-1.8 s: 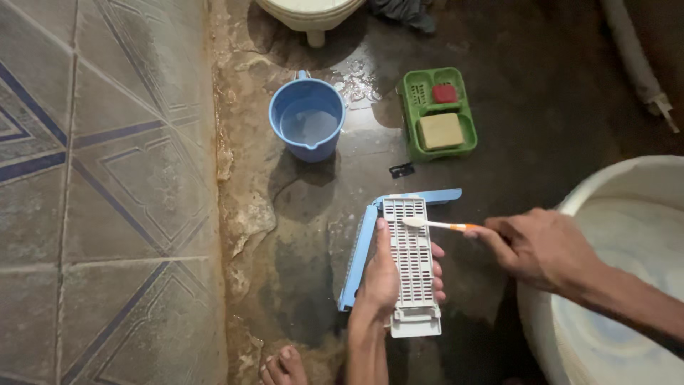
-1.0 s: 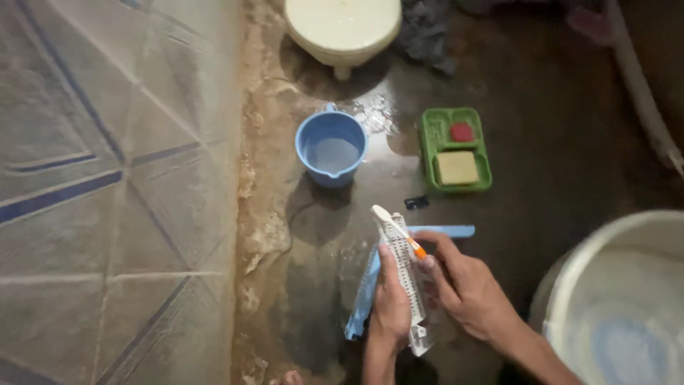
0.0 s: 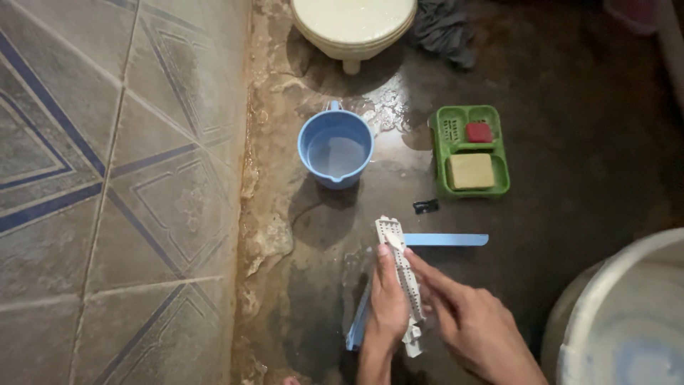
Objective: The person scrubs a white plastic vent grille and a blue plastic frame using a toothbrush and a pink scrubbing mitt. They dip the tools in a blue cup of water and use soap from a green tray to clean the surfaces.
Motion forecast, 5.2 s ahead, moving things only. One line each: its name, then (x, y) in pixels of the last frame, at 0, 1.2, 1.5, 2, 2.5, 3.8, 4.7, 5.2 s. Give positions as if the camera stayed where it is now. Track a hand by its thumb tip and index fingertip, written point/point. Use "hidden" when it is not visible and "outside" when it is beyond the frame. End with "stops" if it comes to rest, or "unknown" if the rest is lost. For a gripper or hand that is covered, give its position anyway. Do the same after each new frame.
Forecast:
white plastic vent grille: (404, 283) (398, 284) (398, 280) (400, 285) (402, 283) (374, 282) (373, 281) (381, 284)
white and orange toothbrush: (406, 259) (408, 256) (404, 255) (405, 262) (504, 193) (390, 255) (381, 266) (406, 251)
left hand: (379, 252)/(412, 261) (376, 253)/(411, 263) (377, 247)/(408, 256) (378, 256)/(407, 263) (379, 254)/(404, 253) (345, 255)/(382, 258) (343, 252)/(392, 257) (346, 254)/(394, 256)
right hand: (432, 299)/(411, 251) (418, 281)/(407, 242) (420, 281)/(408, 242) (420, 290)/(406, 246) (507, 207)/(506, 193) (408, 273)/(395, 290) (399, 285)/(397, 289) (431, 267)/(427, 279)

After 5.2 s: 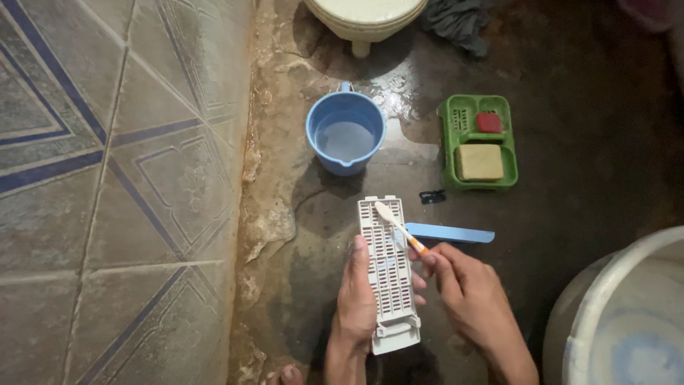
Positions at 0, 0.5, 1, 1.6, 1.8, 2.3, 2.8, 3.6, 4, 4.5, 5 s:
white plastic vent grille: (388, 273) (380, 272) (384, 272) (381, 269) (381, 268) (385, 272) (399, 282) (413, 275) (408, 277) (386, 261) (390, 264)
white and orange toothbrush: (413, 241) (414, 252) (417, 258) (419, 266) (416, 260) (420, 251) (454, 261) (439, 262) (457, 282) (420, 269) (412, 260)
left hand: (353, 242)/(402, 245) (346, 240)/(395, 246) (354, 242)/(400, 248) (348, 237)/(395, 236) (346, 234)/(398, 237) (353, 242)/(400, 243) (376, 248)/(416, 261) (386, 238)/(432, 264) (378, 242)/(425, 258) (353, 235)/(399, 239) (356, 236)/(409, 251)
right hand: (438, 258)/(433, 270) (439, 261)/(434, 275) (448, 272)/(434, 281) (449, 275)/(439, 289) (448, 270)/(436, 277) (448, 263)/(436, 282) (478, 268)/(480, 291) (468, 274)/(458, 295) (483, 289)/(478, 306) (445, 280)/(443, 306) (437, 266)/(440, 286)

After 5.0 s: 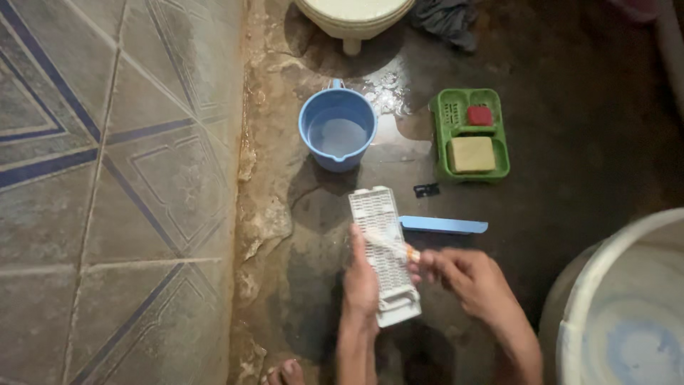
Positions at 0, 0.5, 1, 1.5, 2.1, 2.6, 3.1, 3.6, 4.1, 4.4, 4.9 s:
white plastic vent grille: (385, 256) (421, 257) (454, 273) (450, 293) (461, 304) (458, 296) (454, 298) (392, 256) (369, 239) (398, 242) (441, 263)
white and orange toothbrush: (407, 251) (449, 249) (487, 244) (474, 255) (481, 261) (489, 228) (483, 236) (447, 128) (378, 125) (439, 210) (463, 209)
left hand: (351, 229)/(404, 243) (387, 229)/(443, 247) (426, 237)/(474, 270) (431, 254)/(472, 289) (450, 262)/(483, 311) (442, 255)/(480, 304) (439, 255)/(481, 297) (361, 230)/(411, 244) (341, 235)/(375, 213) (370, 231)/(413, 222) (416, 241)/(455, 252)
right hand: (431, 256)/(435, 277) (471, 235)/(477, 235) (511, 238)/(510, 232) (494, 240)/(492, 233) (487, 248)/(510, 226) (494, 202)/(515, 194) (495, 224)/(516, 202) (478, 119)/(494, 115) (396, 122)/(404, 114) (460, 199)/(453, 193) (482, 187)/(476, 180)

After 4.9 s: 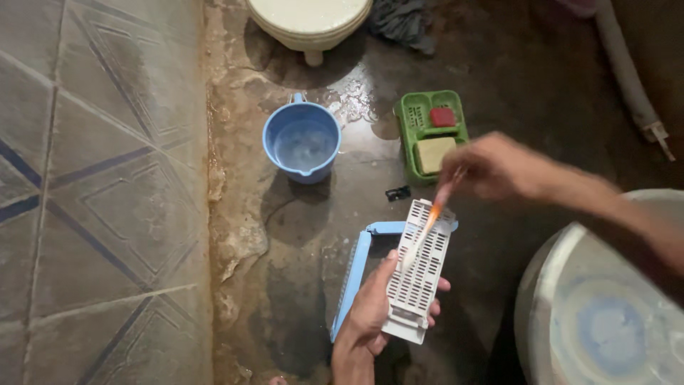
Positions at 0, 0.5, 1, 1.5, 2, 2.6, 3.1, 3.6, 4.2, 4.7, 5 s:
white plastic vent grille: (418, 271) (417, 274) (433, 287) (434, 286) (436, 289) (432, 286) (420, 274) (399, 265) (384, 269) (416, 273) (411, 281)
white and orange toothbrush: (434, 215) (443, 209) (458, 206) (448, 234) (457, 218) (452, 236) (470, 221) (456, 279) (472, 272) (465, 275) (452, 275)
left hand: (392, 251)/(431, 258) (393, 251)/(431, 259) (407, 259)/(444, 279) (409, 261)/(446, 282) (413, 263)/(449, 287) (407, 262)/(442, 283) (393, 249)/(435, 268) (387, 247)/(415, 255) (336, 255)/(396, 246) (386, 249)/(432, 244) (374, 254)/(434, 262)
right hand: (449, 192)/(444, 186) (460, 193)/(462, 185) (464, 197)/(467, 193) (457, 224)/(470, 204) (460, 209)/(485, 190) (463, 223)/(484, 199) (491, 217)/(487, 215) (474, 266)/(475, 262) (496, 280)/(506, 294) (484, 273)/(485, 261) (474, 276)/(467, 260)

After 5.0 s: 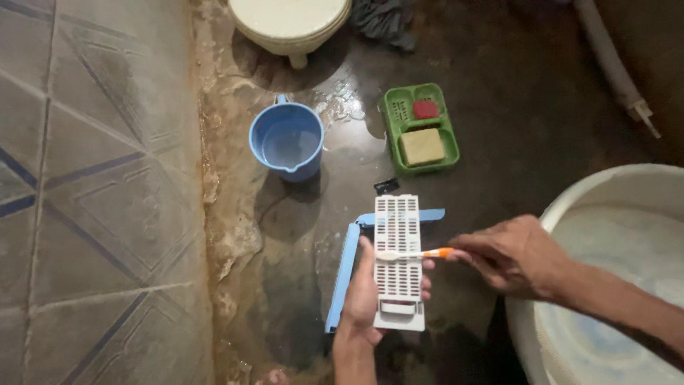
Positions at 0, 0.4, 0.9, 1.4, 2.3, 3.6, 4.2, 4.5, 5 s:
white and orange toothbrush: (436, 252) (447, 233) (444, 285) (442, 256) (438, 241) (451, 219) (451, 221) (448, 234) (450, 268)
left hand: (361, 237)/(420, 242) (349, 235)/(419, 253) (330, 230)/(416, 248) (340, 231)/(408, 246) (339, 231)/(414, 248) (348, 226)/(421, 229) (350, 227)/(421, 229) (345, 227)/(419, 249) (337, 230)/(413, 228)
right hand: (456, 251)/(449, 237) (465, 238)/(460, 228) (469, 285)/(461, 271) (467, 259)/(461, 249) (458, 247)/(452, 234) (468, 242)/(461, 232) (466, 236)/(462, 223) (468, 244)/(462, 233) (472, 267)/(463, 248)

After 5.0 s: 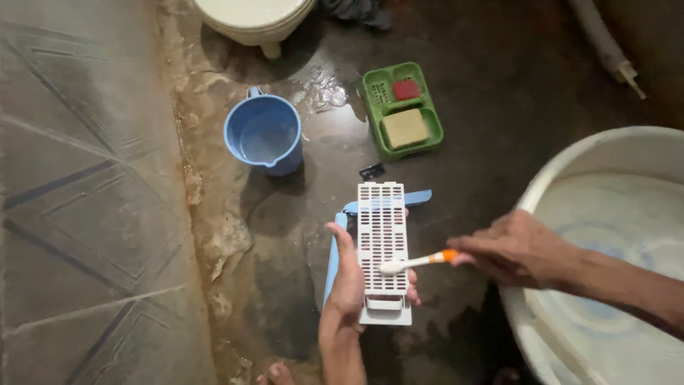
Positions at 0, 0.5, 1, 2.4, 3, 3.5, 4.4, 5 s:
white plastic vent grille: (383, 252) (349, 245) (316, 244) (354, 234) (381, 243) (407, 253) (400, 253) (401, 252)
white and orange toothbrush: (441, 257) (406, 157) (297, 135) (426, 217) (428, 227) (451, 201) (457, 220) (437, 202)
left hand: (323, 227)/(402, 218) (298, 228)/(367, 210) (283, 236)/(332, 230) (318, 223)/(374, 220) (348, 226)/(396, 237) (376, 227)/(419, 242) (370, 225)/(417, 251) (370, 228)/(419, 253)
right hand: (464, 254)/(454, 236) (425, 172)/(421, 161) (316, 138)/(331, 126) (442, 222)/(452, 247) (463, 225)/(439, 213) (468, 207)/(458, 197) (472, 217)/(466, 209) (458, 200)/(444, 194)

